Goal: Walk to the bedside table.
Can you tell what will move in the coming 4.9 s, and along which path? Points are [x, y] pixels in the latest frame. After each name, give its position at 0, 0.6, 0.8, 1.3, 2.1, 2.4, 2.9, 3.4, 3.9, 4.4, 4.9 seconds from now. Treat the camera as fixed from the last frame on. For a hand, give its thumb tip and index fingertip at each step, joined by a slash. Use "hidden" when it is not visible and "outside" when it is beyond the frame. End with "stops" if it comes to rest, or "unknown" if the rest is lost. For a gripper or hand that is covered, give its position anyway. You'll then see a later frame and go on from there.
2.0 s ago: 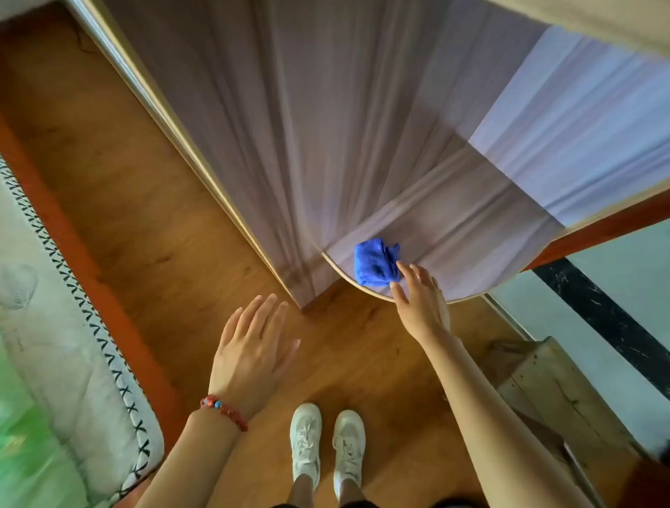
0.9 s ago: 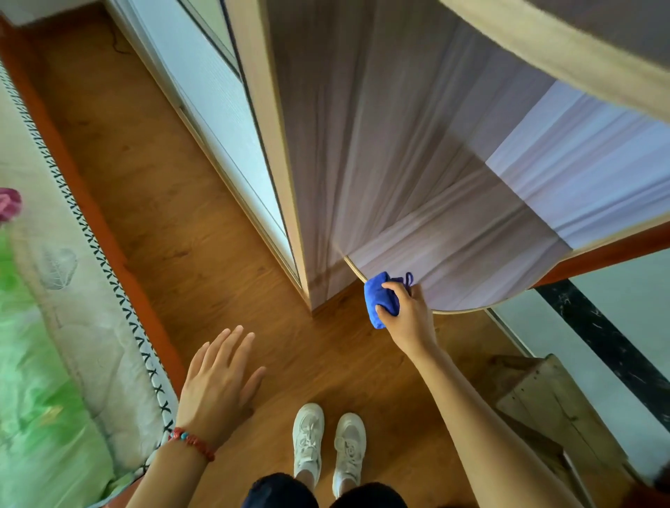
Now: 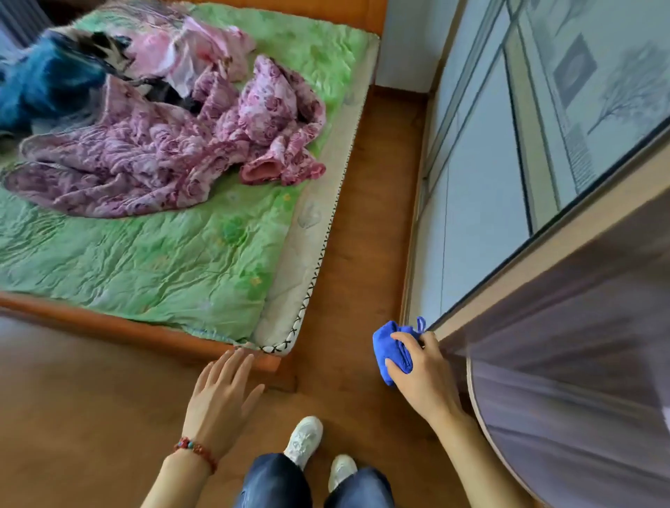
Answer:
blue rag: [395, 351] [155, 368] [44, 388] outside outside outside outside outside outside outside outside
left hand: [260, 370]/[243, 370] outside outside outside outside outside outside outside outside outside outside
right hand: [390, 360]/[393, 335] [152, 386]/[144, 359] [41, 405]/[32, 380] outside outside outside outside outside outside outside outside

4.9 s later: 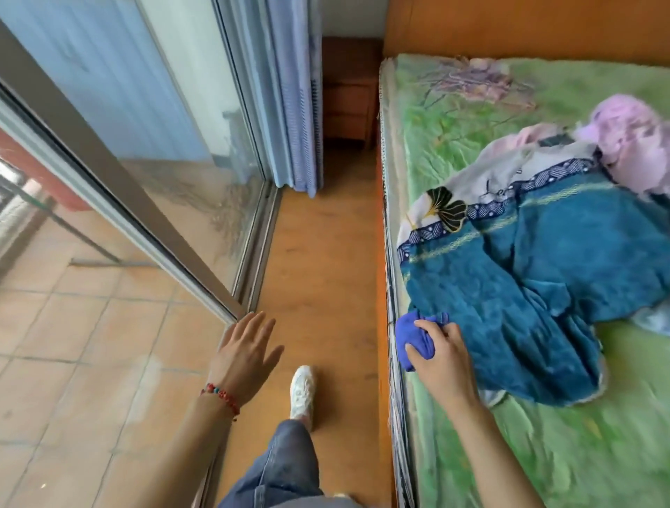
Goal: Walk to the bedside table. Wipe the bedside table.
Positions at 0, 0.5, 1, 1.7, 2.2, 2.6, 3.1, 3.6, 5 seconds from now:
blue rag: [418, 338] [375, 192] [386, 98] [395, 29] [404, 7] [389, 9] [377, 42] [372, 63] [371, 68]
left hand: [285, 335]/[268, 331] [276, 191]/[269, 186] [310, 98]/[300, 104] [348, 23]/[343, 31] outside/[347, 17] [347, 1]/[337, 18] [352, 33]/[344, 46] [352, 65]/[349, 68] [351, 68]/[350, 66]
right hand: [411, 348]/[415, 324] [370, 198]/[376, 182] [384, 100]/[385, 90] [391, 30]/[396, 24] [401, 8]/[404, 4] [386, 10]/[387, 7] [374, 42]/[377, 41] [368, 63]/[373, 63] [365, 67]/[374, 70]

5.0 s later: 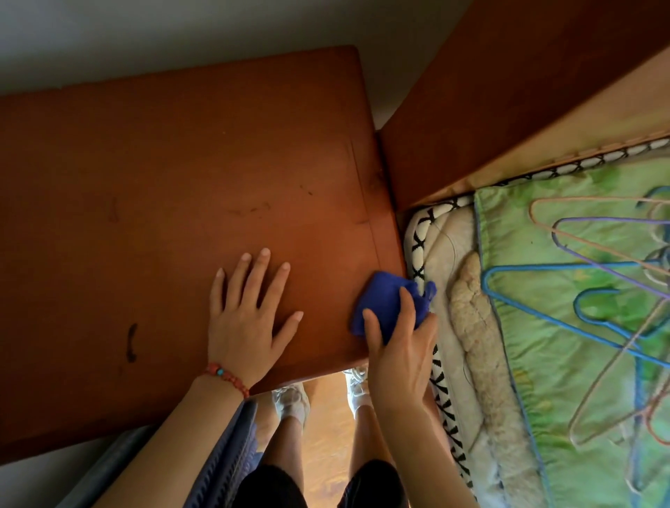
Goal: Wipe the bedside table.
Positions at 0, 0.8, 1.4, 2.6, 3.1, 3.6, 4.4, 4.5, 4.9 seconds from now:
blue rag: [388, 305] [359, 213] [349, 187] [289, 62] [296, 73] [311, 95] [327, 232] [324, 218] [338, 286]
left hand: [297, 305]/[281, 262] [288, 255]/[267, 216] [284, 247]/[264, 210] [256, 203]/[233, 169] [254, 205]/[233, 170] [255, 210]/[234, 172] [254, 274]/[236, 233] [255, 275]/[237, 234] [257, 301]/[237, 260]
right hand: [364, 309]/[397, 290] [337, 218]/[370, 195] [330, 185]/[361, 176] [268, 64]/[300, 38] [281, 70]/[308, 43] [293, 89]/[321, 61] [304, 240]/[327, 207] [303, 218]/[328, 190] [317, 295]/[338, 260]

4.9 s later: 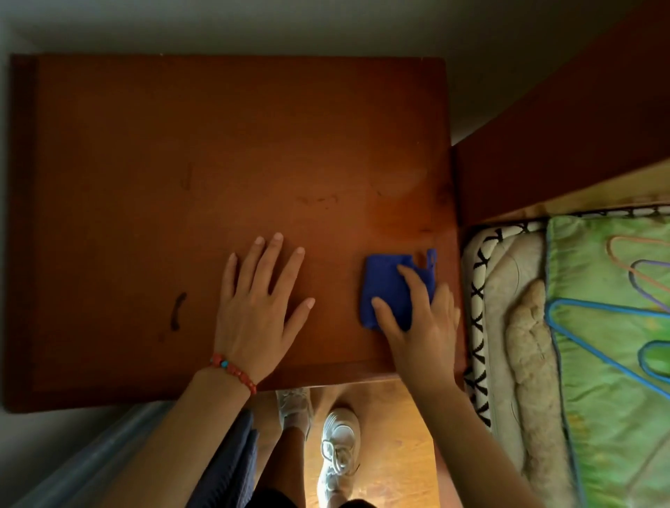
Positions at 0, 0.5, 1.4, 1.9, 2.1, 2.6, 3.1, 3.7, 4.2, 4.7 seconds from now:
blue rag: [396, 290] [401, 338] [377, 357] [371, 344] [373, 292] [357, 258] [357, 243] [355, 205] [352, 153] [322, 71]
left hand: [310, 291]/[296, 246] [307, 346]/[292, 301] [298, 379]/[285, 334] [299, 371]/[285, 330] [295, 357]/[280, 317] [293, 325]/[282, 285] [287, 265]/[274, 225] [290, 241]/[277, 201] [283, 202]/[264, 164] [281, 200]/[263, 162]
right hand: [374, 294]/[397, 264] [383, 344]/[407, 312] [360, 370]/[385, 332] [347, 345]/[377, 315] [348, 300]/[381, 272] [335, 267]/[366, 238] [337, 246]/[367, 222] [333, 205]/[360, 186] [331, 149]/[358, 135] [294, 51]/[322, 46]

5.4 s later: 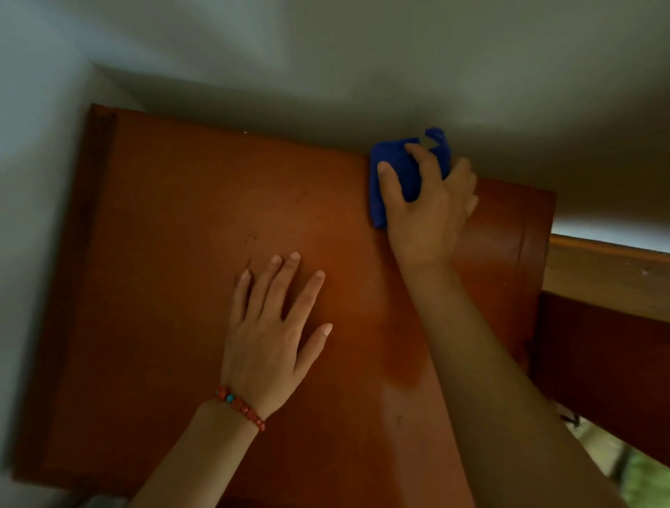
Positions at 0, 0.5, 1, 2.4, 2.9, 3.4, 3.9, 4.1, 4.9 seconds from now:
blue rag: [405, 179] [376, 215] [358, 317] [339, 471] [314, 479] [309, 409] [309, 343] [273, 418] [308, 223]
left hand: [327, 313]/[315, 265] [290, 331]/[281, 281] [283, 349]/[277, 298] [255, 444]/[251, 388] [219, 475]/[212, 420] [196, 470]/[188, 417] [211, 412]/[207, 361] [211, 413]/[207, 363] [214, 340]/[205, 293]
right hand: [384, 165]/[411, 147] [353, 214]/[373, 183] [335, 314]/[360, 280] [318, 468]/[348, 432] [291, 477]/[324, 439] [279, 404]/[314, 369] [281, 330]/[316, 304] [246, 415]/[277, 378] [277, 207]/[310, 185]

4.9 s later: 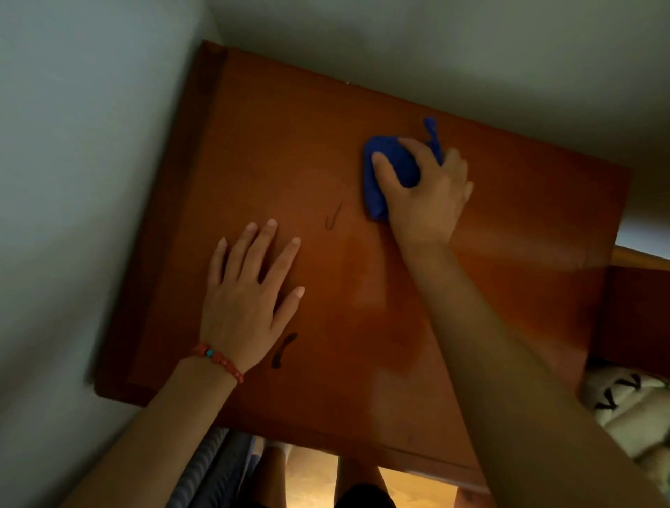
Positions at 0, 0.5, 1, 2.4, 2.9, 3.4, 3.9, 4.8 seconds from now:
blue rag: [399, 176] [406, 134] [417, 105] [328, 175] [313, 222] [304, 285] [290, 326] [252, 380]
left hand: [300, 278]/[291, 234] [314, 231]/[299, 188] [309, 230]/[296, 189] [263, 279]/[245, 238] [230, 335]/[218, 290] [222, 342]/[212, 296] [210, 374]/[196, 333] [181, 416]/[158, 374]
right hand: [376, 155]/[403, 141] [386, 112]/[413, 99] [400, 78]/[428, 72] [299, 160]/[323, 139] [283, 209]/[312, 187] [274, 274]/[305, 247] [260, 321]/[290, 290] [214, 378]/[246, 340]

